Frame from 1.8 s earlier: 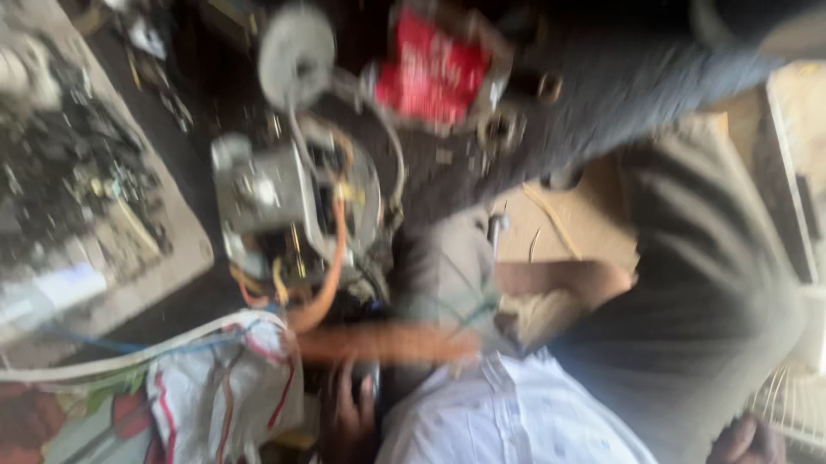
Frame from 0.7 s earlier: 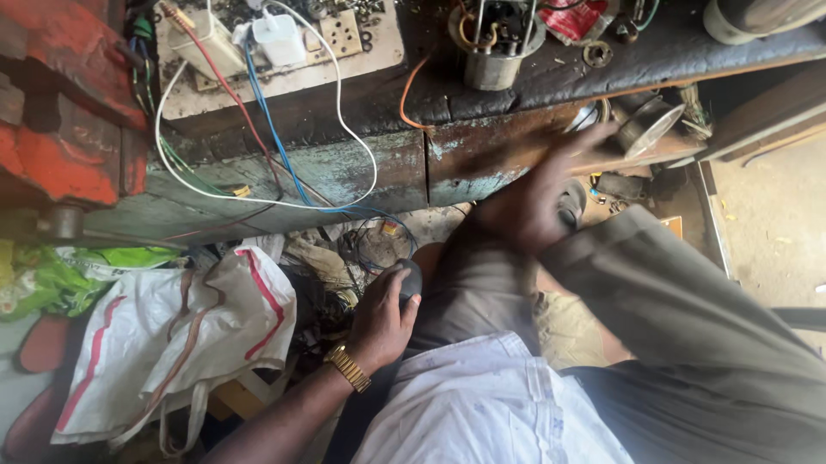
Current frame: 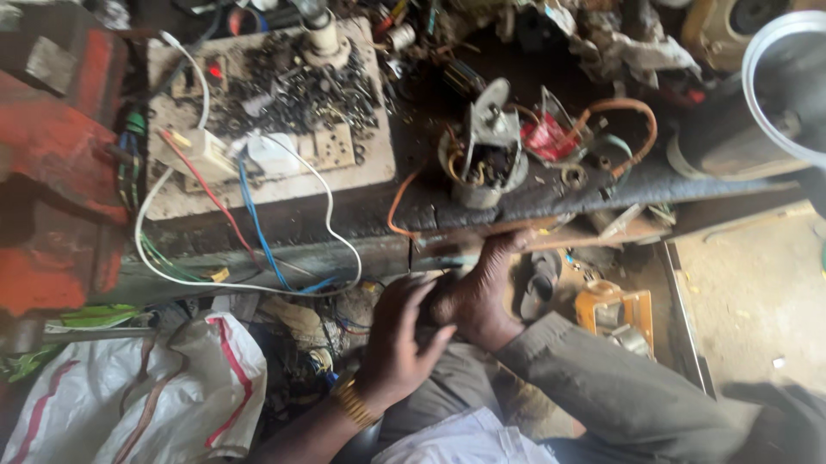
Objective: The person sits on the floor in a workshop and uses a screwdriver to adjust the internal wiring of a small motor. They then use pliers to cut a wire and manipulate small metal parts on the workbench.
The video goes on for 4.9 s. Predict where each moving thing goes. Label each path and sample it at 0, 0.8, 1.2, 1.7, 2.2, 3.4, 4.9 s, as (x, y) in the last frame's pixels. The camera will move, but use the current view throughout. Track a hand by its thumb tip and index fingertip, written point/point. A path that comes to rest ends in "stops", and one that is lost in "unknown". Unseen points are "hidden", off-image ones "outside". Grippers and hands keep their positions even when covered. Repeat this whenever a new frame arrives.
motor stator housing with wires: (485, 157) (470, 141) (475, 144) (473, 144) (448, 149) (441, 178) (544, 273)
motor rotor with shaft and fan disc: (462, 77) (462, 77) (462, 77) (455, 74) (457, 82) (515, 269) (552, 323)
left hand: (448, 330)/(428, 282) (493, 191)/(420, 105) (498, 190)/(421, 106) (497, 190)/(419, 111) (477, 188)/(408, 116) (385, 179)/(462, 159) (522, 317)/(530, 248)
right hand: (467, 284)/(502, 239) (573, 147)/(558, 102) (495, 114)/(485, 50) (476, 117)/(473, 48) (477, 144)/(482, 66) (574, 354)/(618, 271) (580, 369)/(597, 325)

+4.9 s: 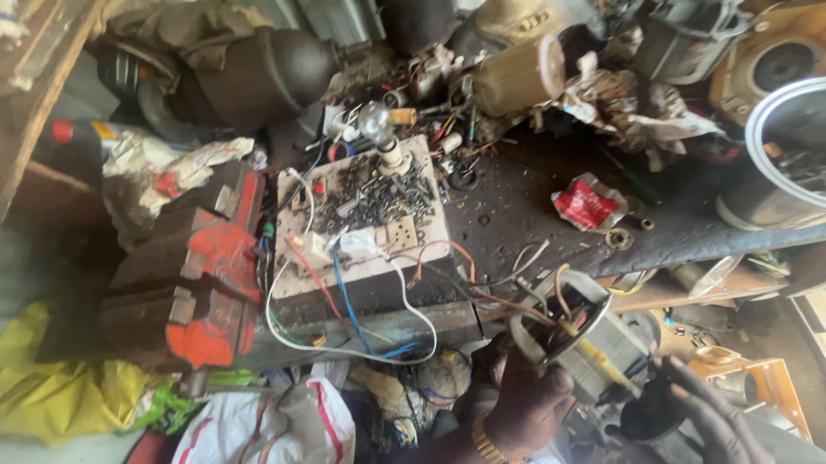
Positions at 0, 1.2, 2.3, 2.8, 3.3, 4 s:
motor stator housing with wires: (583, 338) (574, 354) (587, 363) (583, 363) (605, 360) (579, 359)
motor rotor with shaft and fan disc: (632, 393) (609, 411) (605, 421) (604, 422) (620, 414) (618, 413)
left hand: (560, 378)/(573, 315) (552, 401)/(567, 337) (562, 399)/(584, 336) (561, 402)/(578, 341) (592, 393)/(604, 298) (554, 396)/(574, 338)
right hand: (662, 443)/(673, 393) (667, 437)/(657, 398) (674, 430)/(647, 400) (674, 436)/(644, 406) (629, 440)/(664, 400) (655, 448)/(644, 444)

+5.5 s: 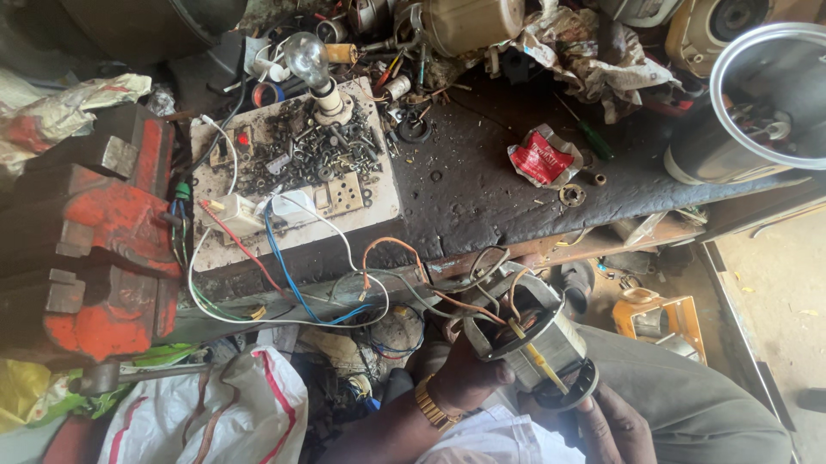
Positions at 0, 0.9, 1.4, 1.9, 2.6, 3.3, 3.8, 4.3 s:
motor stator housing with wires: (529, 338) (519, 332) (522, 337) (507, 341) (508, 342) (512, 341) (530, 327) (479, 299)
motor rotor with shaft and fan disc: (560, 378) (556, 375) (556, 375) (546, 376) (546, 378) (556, 377) (560, 366) (551, 351)
left hand: (507, 376)/(526, 314) (506, 372)/(526, 319) (503, 369)/(516, 319) (482, 379)/(497, 323) (478, 382)/(494, 329) (486, 381)/(495, 333) (501, 361)/(517, 307) (468, 341)/(480, 279)
right hand: (581, 399)/(568, 377) (539, 408)/(603, 360) (529, 406)/(594, 360) (523, 410)/(585, 364) (521, 409)/(582, 366) (530, 409)/(600, 367) (536, 390)/(597, 346) (534, 395)/(580, 344)

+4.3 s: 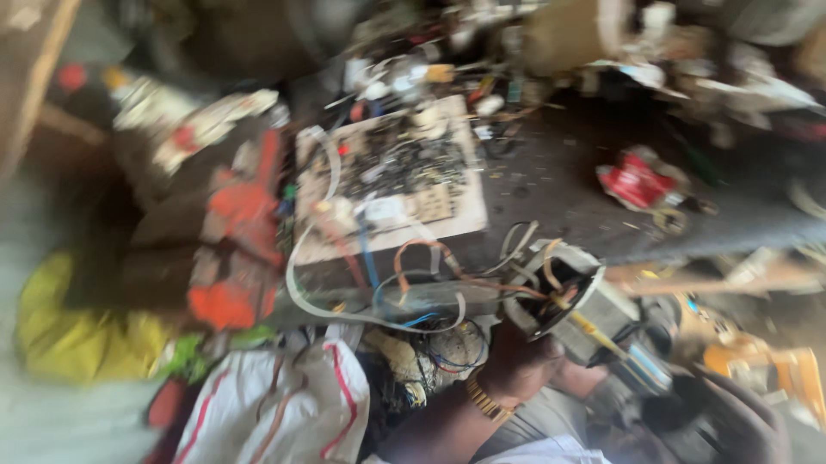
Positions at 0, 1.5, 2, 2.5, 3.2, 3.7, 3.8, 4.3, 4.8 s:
motor stator housing with wires: (570, 304) (331, 63) (353, 74) (365, 90) (378, 91) stops
motor rotor with shaft and fan disc: (641, 370) (541, 165) (539, 161) (545, 165) (549, 172) (549, 172) (549, 172) (540, 195) (577, 204)
left hand: (554, 346)/(566, 287) (357, 84)/(286, 37) (372, 100)/(301, 68) (388, 102)/(316, 75) (605, 272)/(601, 199) (621, 296)/(624, 246) (604, 277)/(607, 229) (542, 196)/(544, 192) (569, 204)/(588, 192)
right hand: (618, 414)/(676, 366) (548, 212)/(587, 162) (540, 209)/(579, 159) (544, 221)/(574, 169) (594, 248)/(636, 186) (721, 240)/(754, 212) (723, 226)/(748, 199) (723, 213)/(740, 192) (722, 315)/(727, 298)

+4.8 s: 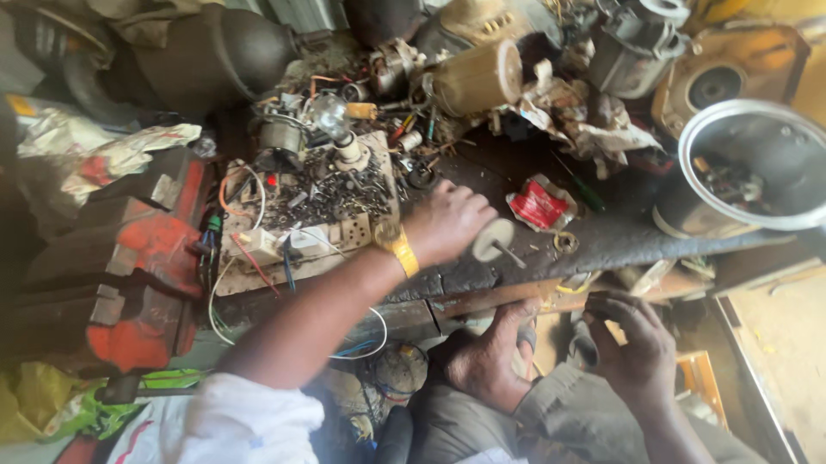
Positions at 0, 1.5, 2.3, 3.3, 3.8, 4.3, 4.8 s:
motor rotor with shaft and fan disc: (478, 229) (529, 288) (530, 289) (522, 280) stops
small metal bushing: hidden (578, 336) (570, 319) (555, 308) stops
left hand: (472, 229)/(487, 218) (539, 282)/(548, 261) (540, 283)/(544, 262) (519, 269)/(524, 256) stops
right hand: (592, 318)/(594, 304) (577, 342)/(586, 334) (569, 333)/(587, 315) (551, 313)/(562, 305) (553, 313)/(564, 304) (553, 309)/(565, 305) (547, 312)/(562, 300)

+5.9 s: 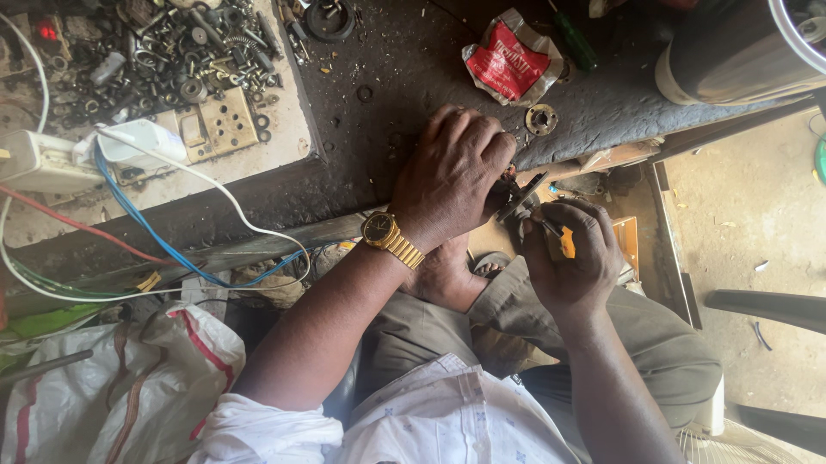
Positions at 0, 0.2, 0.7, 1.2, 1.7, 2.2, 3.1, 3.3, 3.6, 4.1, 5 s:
motor rotor with shaft and fan disc: (498, 188) (500, 188) (500, 189) (503, 186) (514, 179) (520, 166) (504, 182) stops
left hand: (493, 166)/(503, 145) (492, 164)/(502, 143) (492, 166)/(502, 145) (498, 163)/(510, 142) (533, 188)/(530, 142) (534, 170)/(534, 129) (501, 175)/(508, 146) (513, 180)/(505, 143) (498, 172)/(502, 142) (502, 172)/(505, 138) (506, 200)/(500, 146)
right hand: (531, 219)/(550, 208) (530, 219)/(549, 208) (523, 219)/(553, 202) (531, 218)/(547, 200) (540, 232)/(556, 216) (540, 214)/(561, 195) (531, 219)/(555, 203) (530, 212)/(545, 204) (534, 213)/(553, 195) (529, 211)/(545, 202) (527, 219)/(542, 205)

